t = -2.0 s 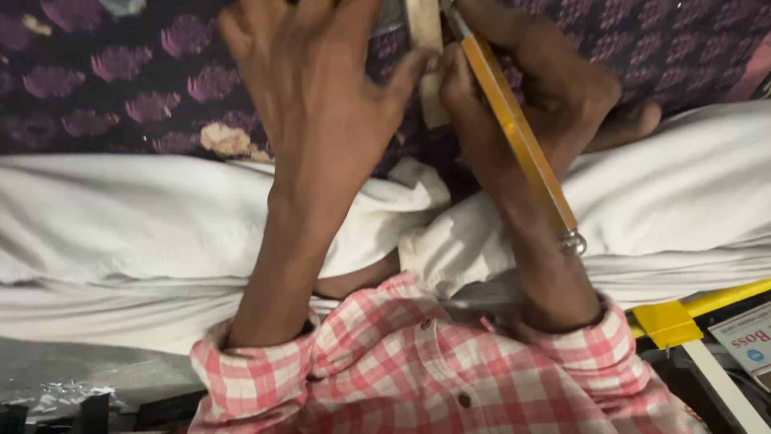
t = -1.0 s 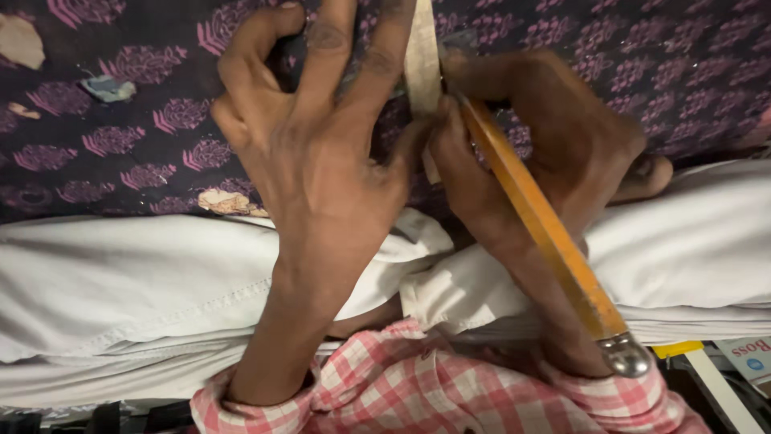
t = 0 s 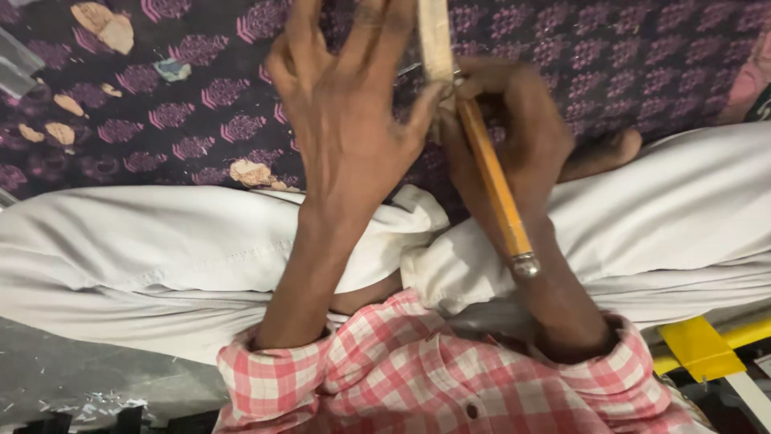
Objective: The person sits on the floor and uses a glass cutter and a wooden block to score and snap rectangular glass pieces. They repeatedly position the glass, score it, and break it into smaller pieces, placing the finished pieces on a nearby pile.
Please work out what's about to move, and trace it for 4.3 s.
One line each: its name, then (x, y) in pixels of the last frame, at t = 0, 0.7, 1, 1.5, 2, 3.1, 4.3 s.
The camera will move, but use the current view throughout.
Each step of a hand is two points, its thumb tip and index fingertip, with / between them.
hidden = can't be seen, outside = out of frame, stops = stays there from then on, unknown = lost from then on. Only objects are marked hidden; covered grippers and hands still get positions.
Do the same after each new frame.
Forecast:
yellow-handled glass cutter: (490, 172) (547, 190) (467, 169) (426, 174) (466, 61) (440, 118) (434, 126)
long wooden block: (435, 42) (467, 62) (463, 33) stops
clear glass strip: (412, 58) (383, 66) (356, 77) (354, 71) hidden (375, 76) (369, 85)
left hand: (437, 84)/outside (358, 85)/(316, 56) (349, 85)/(312, 58) (337, 72)/(309, 65) (329, 54)/(301, 43) (319, 100)/(331, 91) (314, 104)/(326, 93)
right hand: (444, 100)/(473, 97) (494, 102)/(520, 99) (392, 107)/(409, 99) (377, 107)/(372, 97) (380, 94)/(391, 88) (444, 180)/(429, 139) (458, 181)/(436, 147)

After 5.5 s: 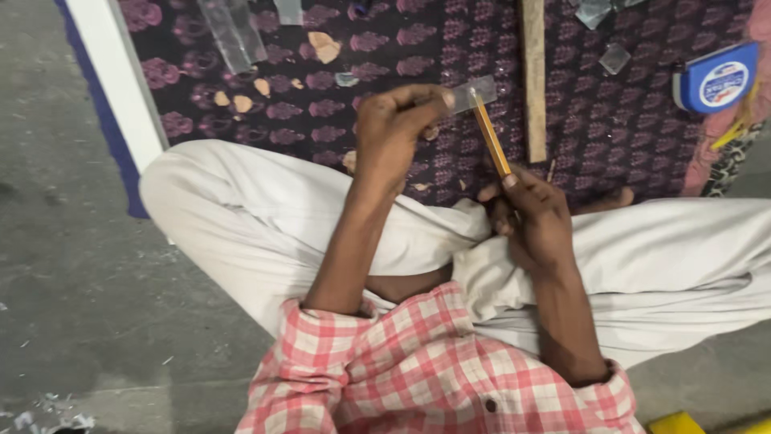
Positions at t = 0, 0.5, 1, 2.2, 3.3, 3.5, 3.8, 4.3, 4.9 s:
yellow-handled glass cutter: (494, 145) (490, 146) (481, 147) (472, 148) (460, 168) stops
clear glass strip: (467, 96) (466, 99) (459, 98) (440, 109) (429, 89) (439, 91) (453, 96) hidden hidden
small glass square: (614, 58) (614, 58) (614, 58) (614, 58) hidden hidden (567, 83) (532, 92) hidden
left hand: (445, 102)/(451, 94) (446, 105)/(450, 99) (449, 106)/(453, 96) (436, 113)/(403, 61) (430, 96)/(410, 57) (440, 94)/(419, 57) (456, 102)/(434, 60) (458, 104)/(437, 53) (296, 33)/(272, 32)
right hand: (510, 181)/(488, 164) (508, 188)/(482, 172) (502, 184)/(473, 174) (497, 190)/(471, 176) (577, 79)/(607, 61) (610, 73)/(636, 58) (562, 94)/(569, 64) (544, 88)/(544, 76) (631, 101)/(631, 144)

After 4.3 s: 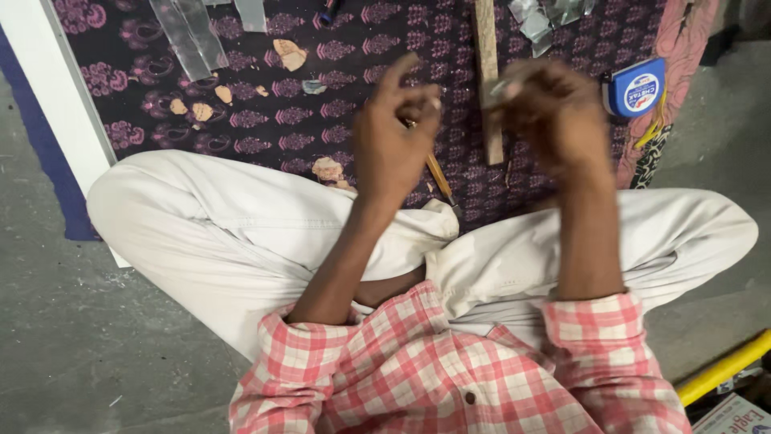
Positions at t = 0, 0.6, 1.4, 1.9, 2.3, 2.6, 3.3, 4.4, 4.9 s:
yellow-handled glass cutter: (436, 172) (436, 172) (436, 172) (436, 172) (416, 146) (439, 145) (523, 112) stops
long wooden block: (488, 75) (488, 75) (501, 78) (488, 81) (427, 78) (397, 73) (378, 70) (443, 131) (399, 122)
clear glass strip: hidden hidden (321, 46) (432, 64) (432, 64) (432, 64) (430, 67) (420, 115) (428, 102)
left hand: (434, 103)/(413, 55) (275, 31)/(249, 29) (320, 94)/(294, 88) (383, 99)/(382, 83) (411, 101)/(375, 24) (389, 83)/(359, 8) (372, 78)/(364, 27) (387, 132)/(383, 115) (388, 128)/(377, 114)
right hand: (512, 88)/(511, 77) (586, 100)/(587, 139) (484, 101)/(512, 88) (462, 111)/(493, 99) (417, 169)/(447, 144) (436, 183)/(450, 149) (391, 123)/(416, 115) (439, 176)/(454, 147) (404, 169)/(419, 139)

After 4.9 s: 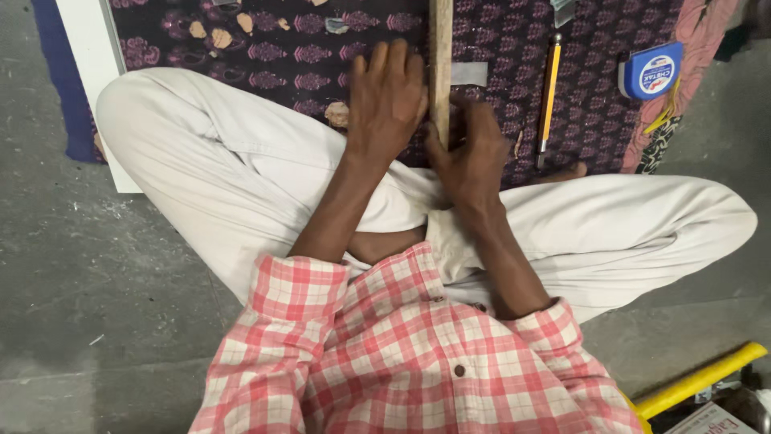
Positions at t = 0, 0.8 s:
long wooden block: (440, 70) (412, 77)
left hand: (419, 86)/(411, 68) (413, 112)/(406, 30)
right hand: (431, 128)/(453, 96) (412, 118)/(420, 95)

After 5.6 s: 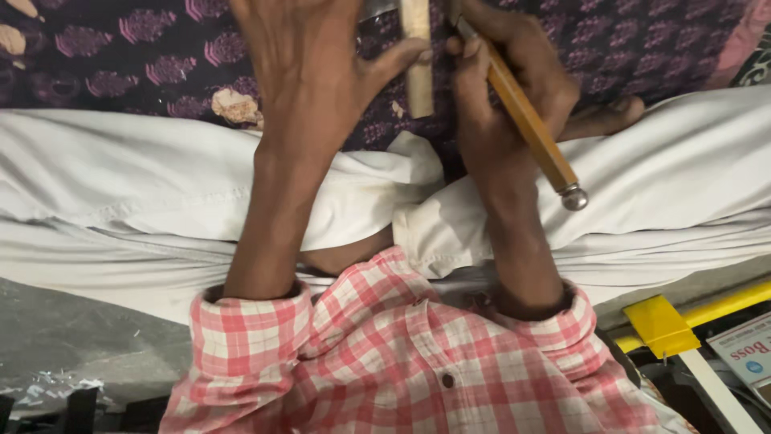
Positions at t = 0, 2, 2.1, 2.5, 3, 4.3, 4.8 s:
yellow-handled glass cutter: (520, 108) (490, 162) (499, 206) (489, 298) (567, 367) (402, 218) (367, 204)
long wooden block: hidden hidden (419, 36) (465, 6) (492, 62) stops
clear glass strip: hidden hidden outside (388, 10) (400, 12) outside outside
right hand: (473, 40)/(471, 10) (437, 57)/(445, 34) (428, 66)/(449, 43) (482, 85)/(511, 61) (473, 162)/(468, 161) (472, 149)/(442, 106) (448, 146)/(421, 106)

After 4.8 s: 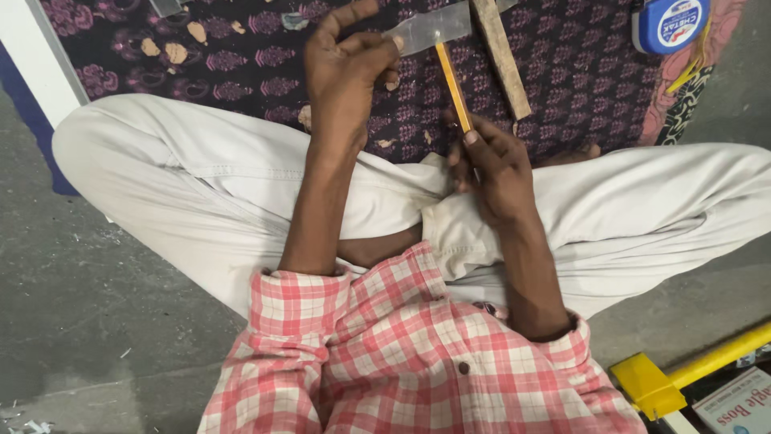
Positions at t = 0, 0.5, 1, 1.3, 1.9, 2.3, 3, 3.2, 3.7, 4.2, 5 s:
yellow-handled glass cutter: (454, 90) (458, 84) (471, 80) (478, 76) (471, 90) (461, 80) (452, 92) (441, 115) stops
clear glass strip: (431, 29) (400, 41) (427, 32) (443, 27) (436, 8) (442, 9) (421, 14) (402, 19) hidden hidden hidden
left hand: (395, 44)/(373, 6) (395, 43)/(374, 17) outside (429, 29)/(406, 9) (415, 13)/outside (421, 14)/outside (412, 18)/outside (396, 25)/outside outside outside outside
right hand: (467, 136)/(447, 117) (471, 133)/(450, 113) (483, 127)/(463, 109) (493, 128)/(472, 110) (487, 131)/(466, 111) (479, 132)/(456, 111) (462, 142)/(454, 120) (571, 60)/(565, 52) outside (528, 15)/outside outside

